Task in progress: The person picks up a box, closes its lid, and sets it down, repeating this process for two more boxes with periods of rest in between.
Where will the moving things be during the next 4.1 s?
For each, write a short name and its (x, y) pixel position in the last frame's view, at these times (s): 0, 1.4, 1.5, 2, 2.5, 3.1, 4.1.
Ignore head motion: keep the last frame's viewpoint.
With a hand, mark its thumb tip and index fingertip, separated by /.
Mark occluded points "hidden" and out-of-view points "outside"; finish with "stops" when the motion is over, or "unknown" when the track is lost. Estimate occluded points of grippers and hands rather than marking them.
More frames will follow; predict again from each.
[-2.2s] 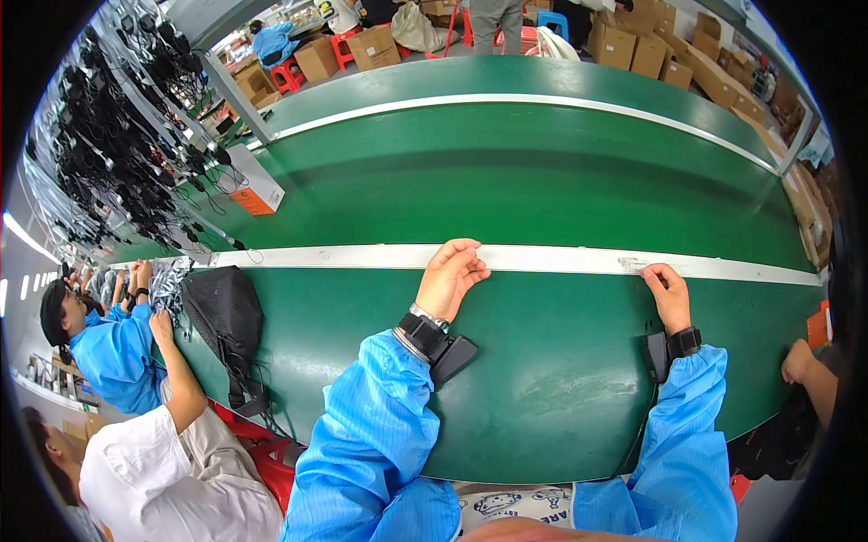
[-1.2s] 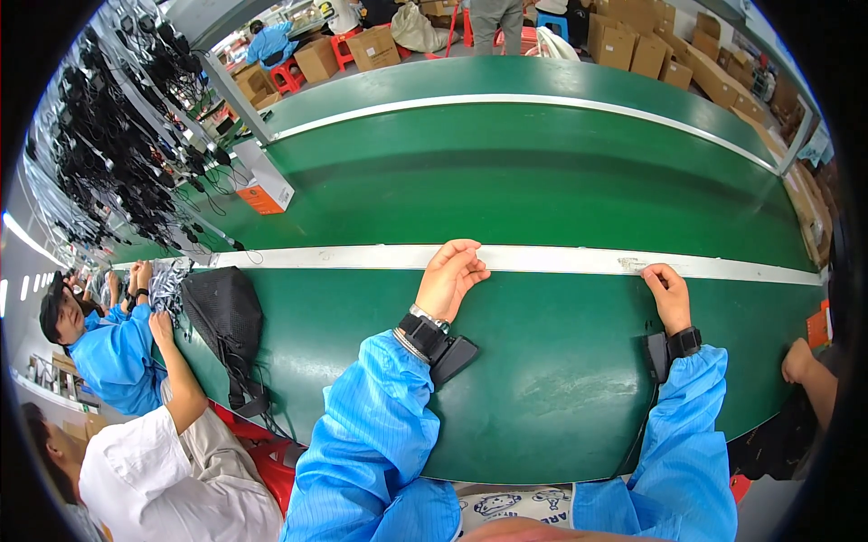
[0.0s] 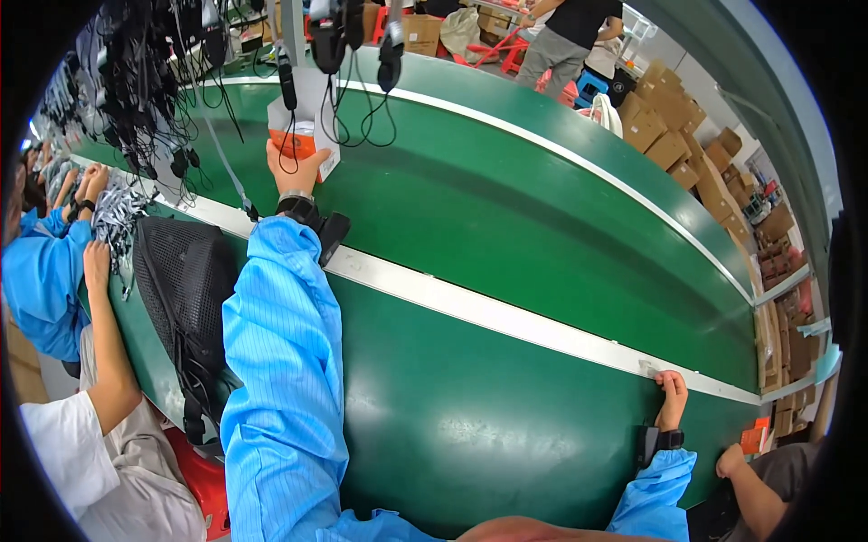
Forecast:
orange and white product box: (301, 138) (673, 482) (664, 485) (652, 481) (639, 479) (686, 415) (721, 428)
left hand: (326, 150)/(274, 139) (590, 467)/(598, 399) (586, 468)/(606, 407) (599, 471)/(604, 394) (596, 468)/(602, 392) (567, 397)/(551, 347) (545, 354)/(552, 331)
right hand: (667, 375)/(662, 377) (614, 437)/(628, 393) (613, 437)/(623, 394) (598, 461)/(626, 431) (602, 451)/(622, 429) (683, 402)/(695, 390) (554, 356)/(525, 341)

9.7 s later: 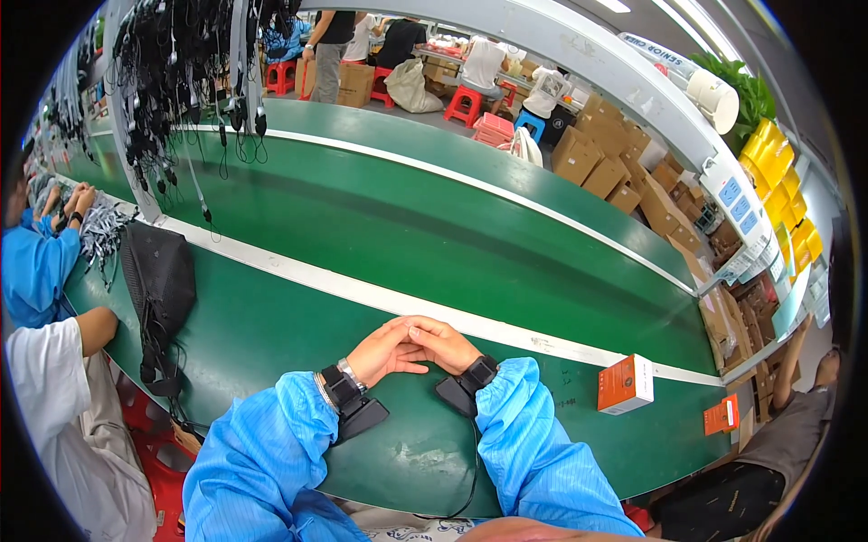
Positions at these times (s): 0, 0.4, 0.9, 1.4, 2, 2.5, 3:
left hand: (408, 325)/(423, 322) (406, 323)/(423, 324) (390, 317)/(406, 321) (394, 314)/(408, 317) (401, 319)/(416, 322) (406, 313)/(425, 315) (406, 314)/(428, 315)

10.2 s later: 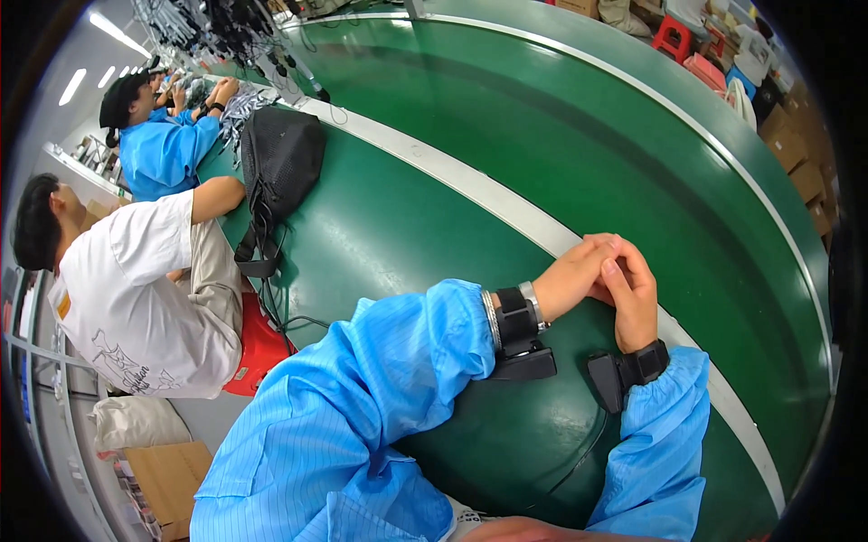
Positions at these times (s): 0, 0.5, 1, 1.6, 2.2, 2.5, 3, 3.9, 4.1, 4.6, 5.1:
left hand: (610, 237)/(627, 249) (615, 244)/(629, 253) (615, 245)/(630, 252) (615, 253)/(625, 258) (625, 247)/(631, 248) (625, 275)/(633, 279) (546, 427)/(603, 426) (593, 314)/(660, 334) (641, 216)/(702, 256) (529, 281)/(564, 311) (459, 261)/(497, 292)

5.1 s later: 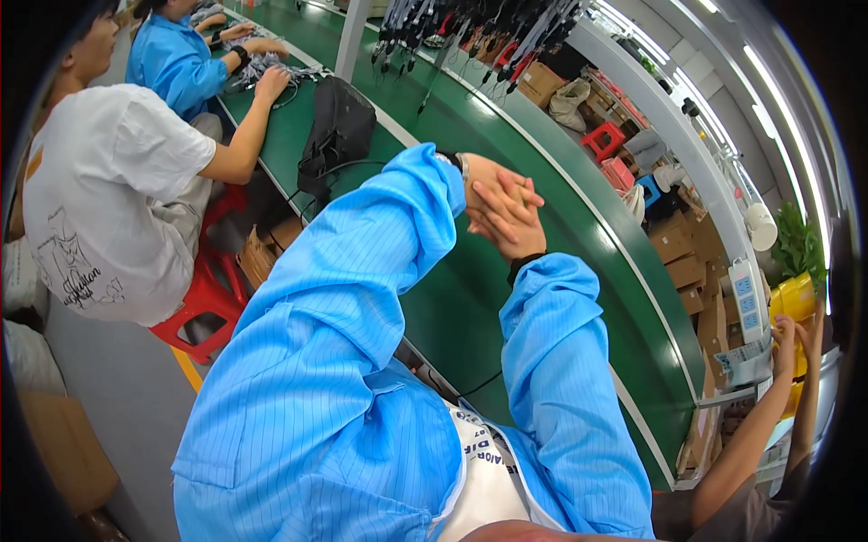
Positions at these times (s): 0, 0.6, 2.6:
right hand: (478, 228)/(472, 199) (463, 220)/(451, 195) outside

